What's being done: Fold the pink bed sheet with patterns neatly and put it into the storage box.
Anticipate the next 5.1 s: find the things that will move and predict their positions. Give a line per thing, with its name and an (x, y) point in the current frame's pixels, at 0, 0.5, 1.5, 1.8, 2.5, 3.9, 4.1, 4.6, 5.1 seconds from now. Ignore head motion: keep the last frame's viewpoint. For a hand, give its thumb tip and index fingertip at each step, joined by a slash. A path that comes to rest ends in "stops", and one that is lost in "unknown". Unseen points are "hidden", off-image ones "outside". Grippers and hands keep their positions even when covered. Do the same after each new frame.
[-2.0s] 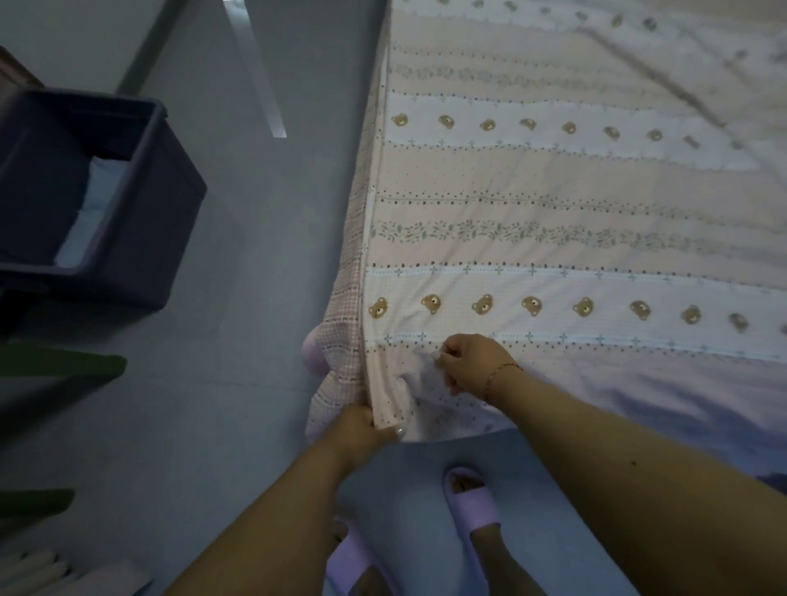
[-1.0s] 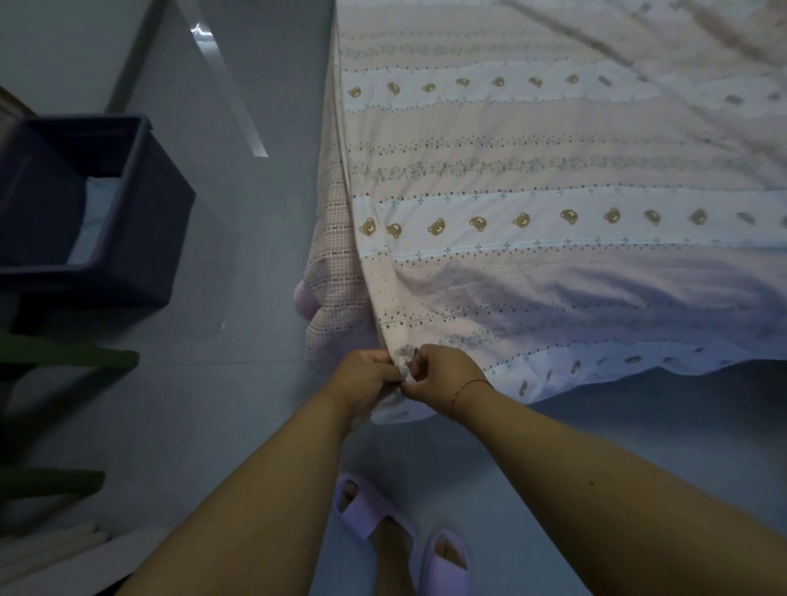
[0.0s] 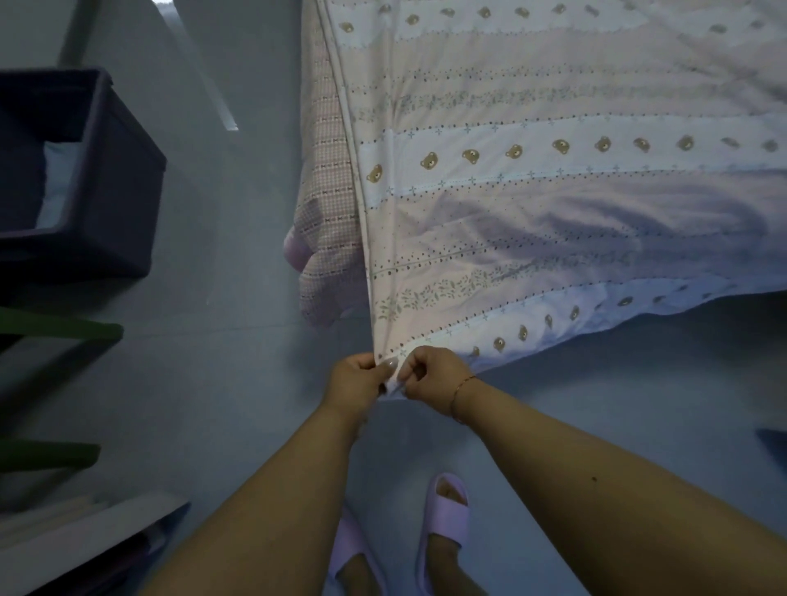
pink patterned bed sheet: (553, 147) (558, 155) (565, 158) (573, 155) (605, 137) outside outside outside outside
left hand: (393, 363)/(397, 372) (389, 363)/(393, 372) (394, 374)/(369, 354) (405, 365)/(403, 380) (410, 363)/(395, 346) (476, 59)/(478, 75) outside outside outside
right hand: (409, 384)/(402, 384) (411, 384)/(413, 392) (387, 413)/(388, 407) (426, 404)/(424, 413) (478, 364)/(462, 361) (578, 114)/(575, 115) (563, 57)/(561, 65) (543, 95)/(542, 112) outside

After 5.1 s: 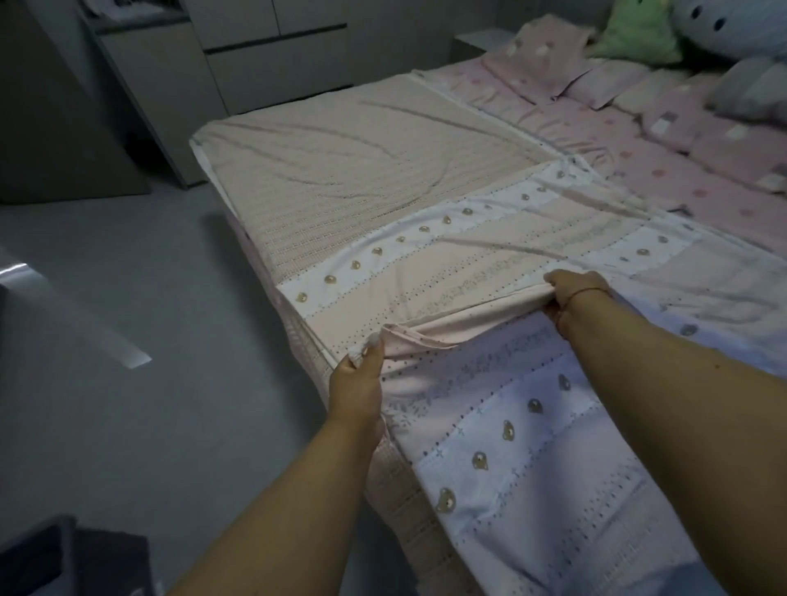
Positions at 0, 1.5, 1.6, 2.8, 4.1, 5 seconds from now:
pink patterned bed sheet: (541, 332) (433, 235) (447, 244) (524, 236) (542, 237) (544, 228)
left hand: (381, 330)/(383, 337) (315, 251)/(321, 255) (336, 265)/(349, 269) (488, 213)/(492, 218) (526, 221)/(531, 223) (519, 213)/(527, 216)
right hand: (540, 274)/(568, 277) (372, 242)/(364, 241) (380, 251)/(374, 252) (553, 213)/(570, 241) (511, 246)/(517, 244) (538, 221)/(545, 233)

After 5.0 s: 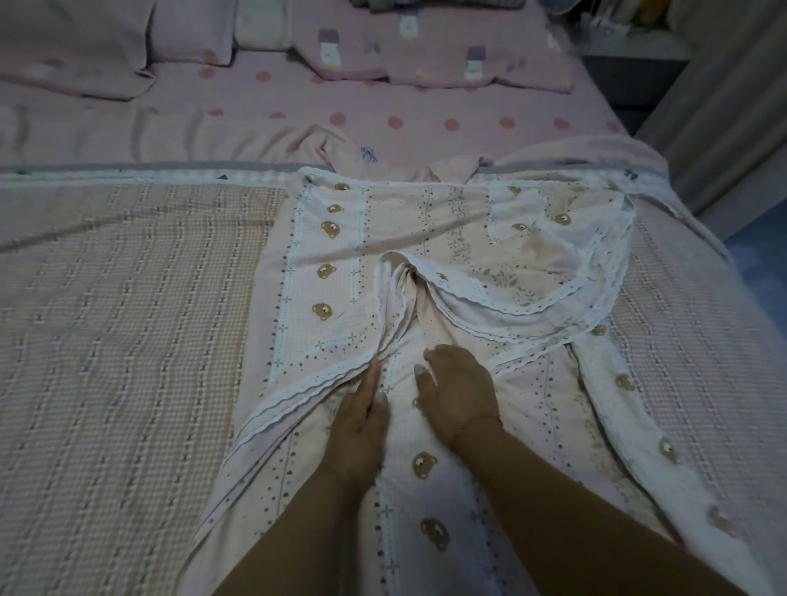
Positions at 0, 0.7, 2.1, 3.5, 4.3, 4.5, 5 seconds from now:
pink patterned bed sheet: (437, 362) (434, 356) (428, 319) (424, 283) (424, 312) (426, 332) (454, 365)
left hand: (386, 385)/(378, 354) (395, 329)/(407, 353) (397, 282)/(397, 256) (396, 254)/(379, 229) (398, 302)/(377, 270) (400, 311)/(376, 279) (443, 394)/(399, 349)
right hand: (422, 364)/(427, 352) (406, 337)/(411, 318) (413, 313)/(418, 284) (410, 285)/(419, 265) (408, 301)/(419, 275) (420, 330)/(427, 302) (597, 374)/(608, 346)

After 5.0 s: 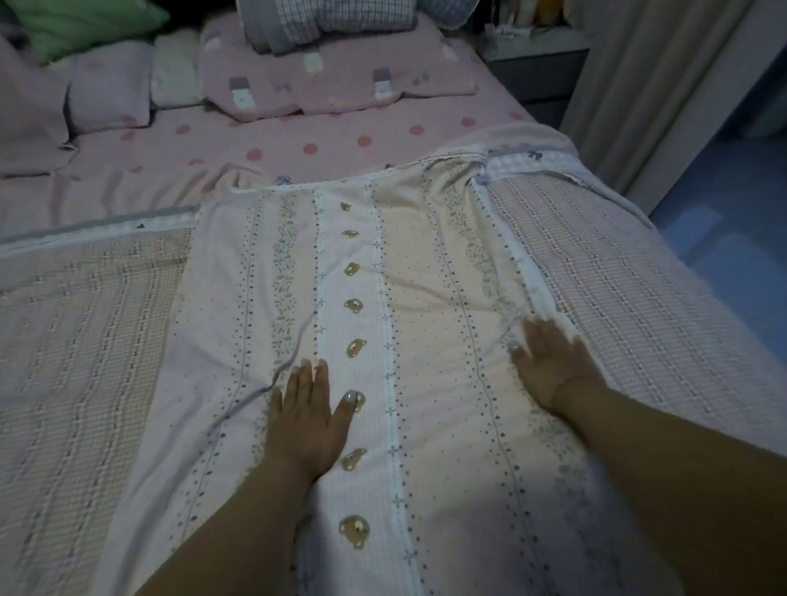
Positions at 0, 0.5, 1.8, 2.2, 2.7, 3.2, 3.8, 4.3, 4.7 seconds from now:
pink patterned bed sheet: (369, 362) (377, 423) outside outside outside outside hidden hidden hidden
left hand: (352, 392)/(317, 357) (368, 526)/(343, 444) outside outside outside outside unknown
right hand: (510, 344)/(523, 317) (458, 502)/(451, 423) outside outside outside outside unknown

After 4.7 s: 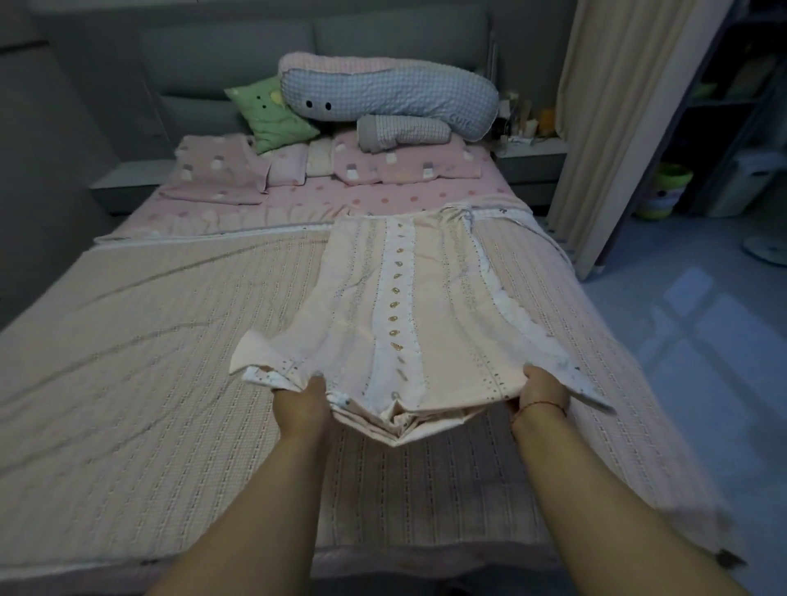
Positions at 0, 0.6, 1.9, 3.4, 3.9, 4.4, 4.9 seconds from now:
pink patterned bed sheet: (412, 326) (395, 388) (408, 303) (406, 306) (404, 310) (399, 377) (395, 365)
left hand: (321, 371)/(302, 367) (257, 453)/(241, 444) (342, 302)/(348, 307) (347, 365)/(339, 373) (322, 337)/(319, 350) (297, 429)/(294, 434) (286, 381)/(292, 394)
right hand: (518, 368)/(522, 369) (563, 441)/(565, 441) (462, 291)/(459, 293) (482, 360)/(488, 371) (499, 341)/(502, 353) (539, 422)/(543, 452) (542, 381)/(547, 407)

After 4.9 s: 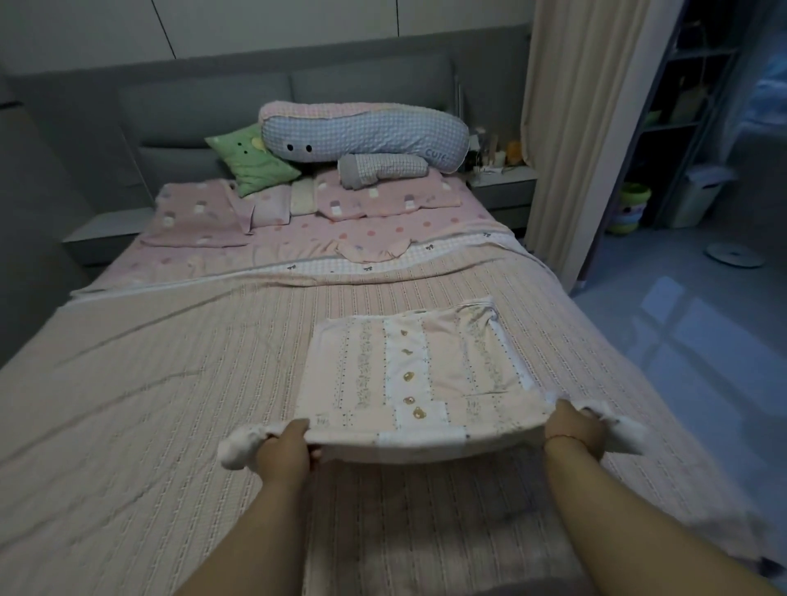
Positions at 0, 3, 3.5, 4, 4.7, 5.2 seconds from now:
pink patterned bed sheet: (418, 393) (420, 359) (421, 357) (422, 351) (421, 319) (410, 303)
left hand: (306, 422)/(314, 436) (416, 328)/(401, 307) (414, 329)/(406, 327) (413, 319)/(405, 319) (356, 282)/(357, 280) (366, 347)/(356, 337)

